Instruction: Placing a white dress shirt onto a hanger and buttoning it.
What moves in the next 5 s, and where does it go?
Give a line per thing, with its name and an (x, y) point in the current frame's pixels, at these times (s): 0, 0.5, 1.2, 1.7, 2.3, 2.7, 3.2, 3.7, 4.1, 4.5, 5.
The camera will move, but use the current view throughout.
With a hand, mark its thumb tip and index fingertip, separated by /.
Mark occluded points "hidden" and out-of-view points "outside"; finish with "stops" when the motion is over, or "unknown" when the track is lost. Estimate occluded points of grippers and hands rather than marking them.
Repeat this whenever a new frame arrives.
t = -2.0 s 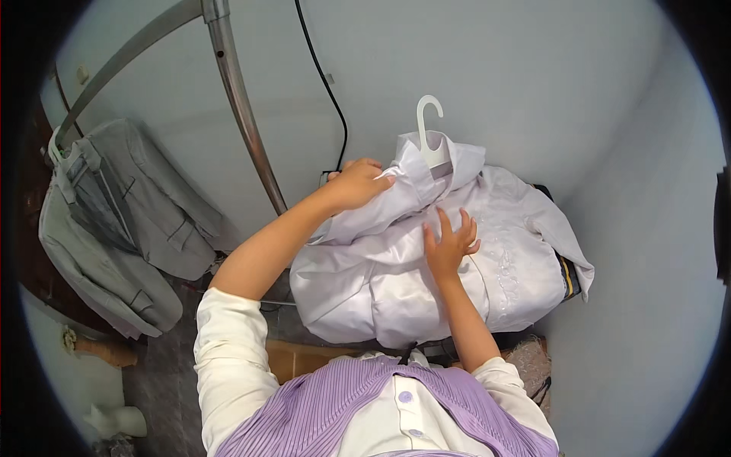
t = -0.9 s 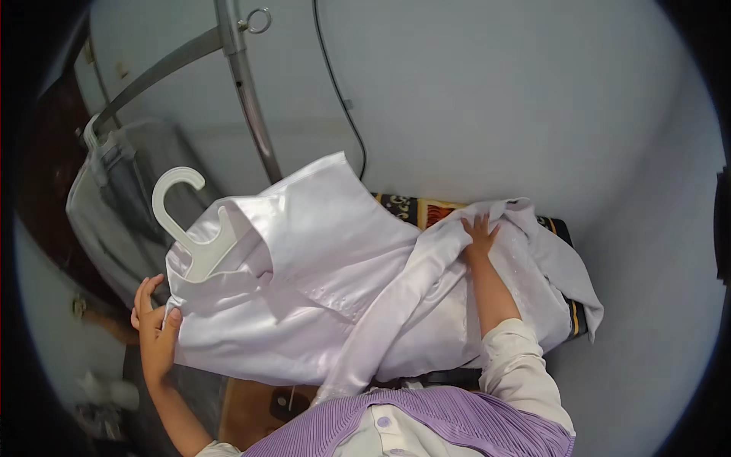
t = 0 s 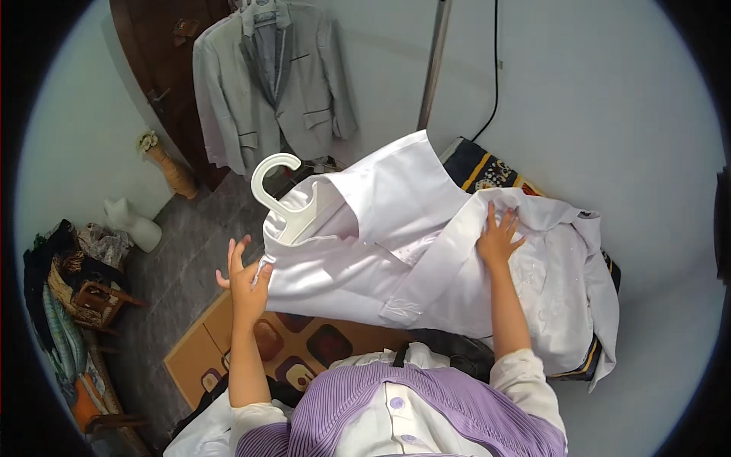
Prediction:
white plastic hanger: (292, 215) (208, 274) (305, 312) (462, 339) (553, 345) (572, 308) (578, 311) (535, 225) stops
white satin vest: (365, 246) (279, 302) (300, 337) (433, 354) (499, 324) (507, 302) (505, 300) (503, 284) (503, 286) (499, 288) (502, 292)
white embroidered dress shirt: (531, 280) (516, 279) (522, 276) (522, 276) (525, 267) (524, 259) (529, 260) (437, 207) (431, 210) (421, 212) (420, 215)
left hand: (270, 266)/(271, 265) (202, 326)/(205, 335) (260, 361)/(251, 363) (384, 333)/(371, 326) (471, 196)/(472, 175) (492, 177)/(501, 164) (479, 228)/(481, 222) (410, 216)/(380, 188) (422, 275)/(399, 258) (316, 258)/(320, 253) (384, 264)/(368, 265)
right hand: (483, 229)/(493, 206) (488, 218)/(499, 202) (365, 327)/(357, 290) (488, 370)/(500, 364) (581, 357)/(586, 362) (582, 332)/(593, 334) (600, 325)/(606, 324) (557, 251)/(571, 251) (554, 254)/(567, 246) (550, 253)/(561, 245) (550, 255)/(561, 247)

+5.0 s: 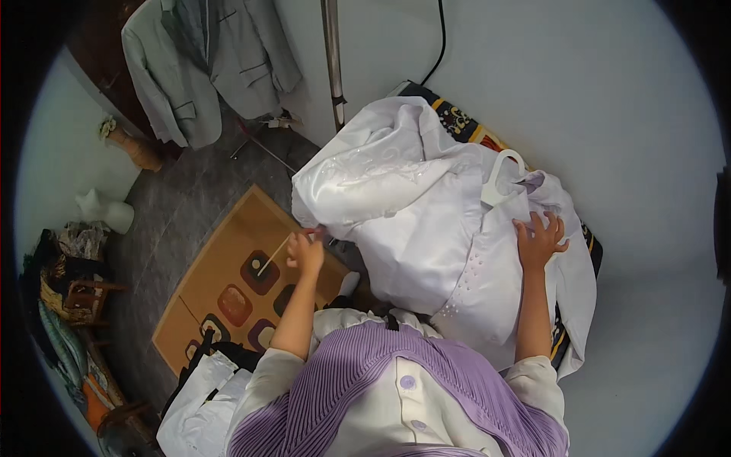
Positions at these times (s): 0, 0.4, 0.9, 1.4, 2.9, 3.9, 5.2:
white plastic hanger: (495, 190) (478, 192) (528, 169) (517, 180) (514, 197) (502, 199) (446, 209)
white satin vest: (457, 263) (456, 265) (502, 272) (490, 272) (491, 272) (489, 276) (465, 299)
white embroidered dress shirt: (371, 171) (385, 164) (424, 191) (410, 213) (424, 220) (431, 225) (486, 233)
left hand: (322, 231)/(307, 232) (369, 213)/(368, 205) (421, 303)/(419, 279) (437, 174)/(434, 156) (477, 189)/(477, 175) (464, 186)/(468, 173) (414, 198)/(402, 184)
right hand: (517, 224)/(531, 216) (496, 225)/(513, 221) (539, 212)/(556, 215) (527, 224)/(548, 229) (542, 178)/(546, 180) (519, 201)/(527, 198) (557, 281)/(562, 285)

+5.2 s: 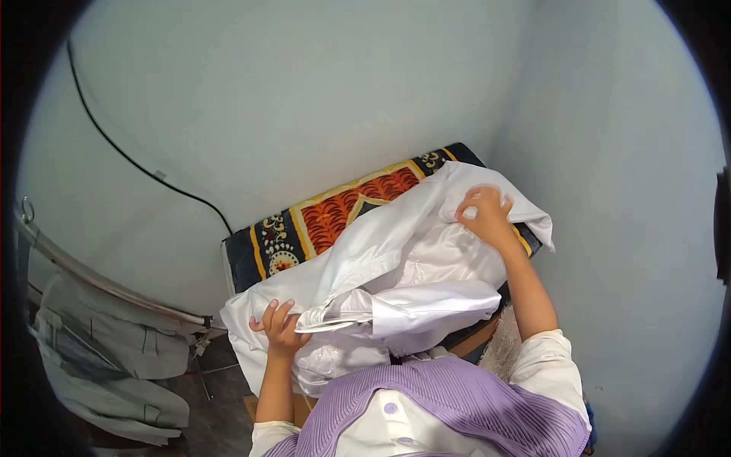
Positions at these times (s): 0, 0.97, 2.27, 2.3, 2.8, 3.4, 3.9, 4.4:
white plastic hanger: (326, 322) (329, 255) (338, 179) (322, 162) (311, 182) (320, 189) stops
white satin vest: (423, 314) (416, 299) (408, 282) (405, 271) (385, 320) (372, 338) stops
white embroidered dress shirt: (383, 251) (451, 229) (420, 213) (417, 208) (393, 251) (413, 244) (385, 263) (373, 264)
left hand: (313, 318)/(296, 319) (301, 280)/(275, 275) (298, 207)/(276, 207) (291, 198)/(269, 200) (295, 215)/(274, 207) (386, 252)/(405, 240) (348, 223)/(333, 210) (330, 230)/(328, 205)
right hand: (453, 226)/(459, 223) (576, 187)/(578, 186) (507, 188)/(520, 186) (494, 205)/(508, 196) (443, 319)/(455, 296) (545, 294)/(546, 287) (453, 353)/(468, 334) (422, 327)/(424, 315)

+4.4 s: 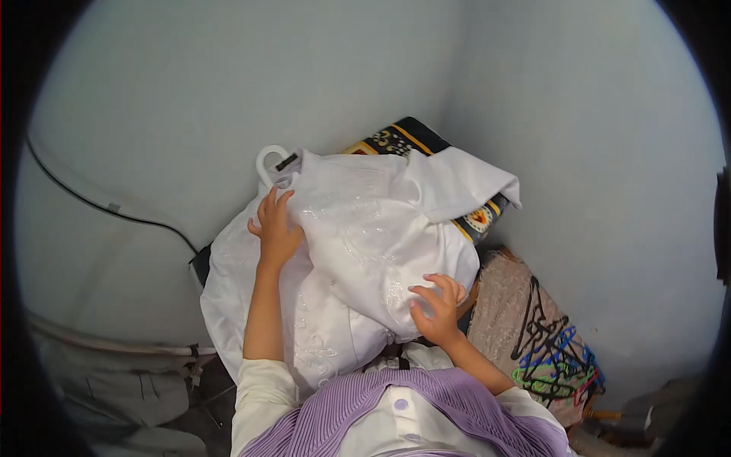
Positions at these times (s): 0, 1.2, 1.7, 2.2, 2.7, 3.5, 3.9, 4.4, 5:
white embroidered dress shirt: (348, 251) (339, 257) (333, 252) (331, 253) (330, 258) stops
left hand: (297, 225)/(290, 200) (326, 251)/(317, 247) (318, 241)/(312, 246) (322, 238)/(314, 238) (313, 235)/(308, 233) (316, 237)/(314, 233) (320, 236)/(316, 234) (314, 238)/(315, 236) (310, 236)/(316, 242)
right hand: (411, 304)/(411, 292) (338, 251)/(348, 243) (337, 237)/(333, 234) (330, 227)/(327, 222) (333, 222)/(332, 218) (324, 241)/(323, 229) (323, 240)/(323, 233) (322, 239)/(324, 230) (321, 242)/(321, 236)

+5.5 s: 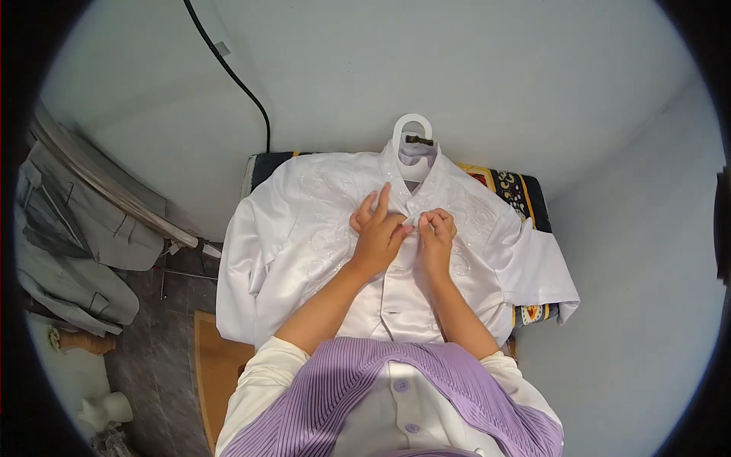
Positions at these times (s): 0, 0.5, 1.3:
left hand: (407, 230)/(401, 223) (378, 263)/(373, 260) (384, 265)/(385, 262)
right hand: (419, 219)/(420, 217) (385, 282)/(405, 283) (403, 270)/(403, 262)

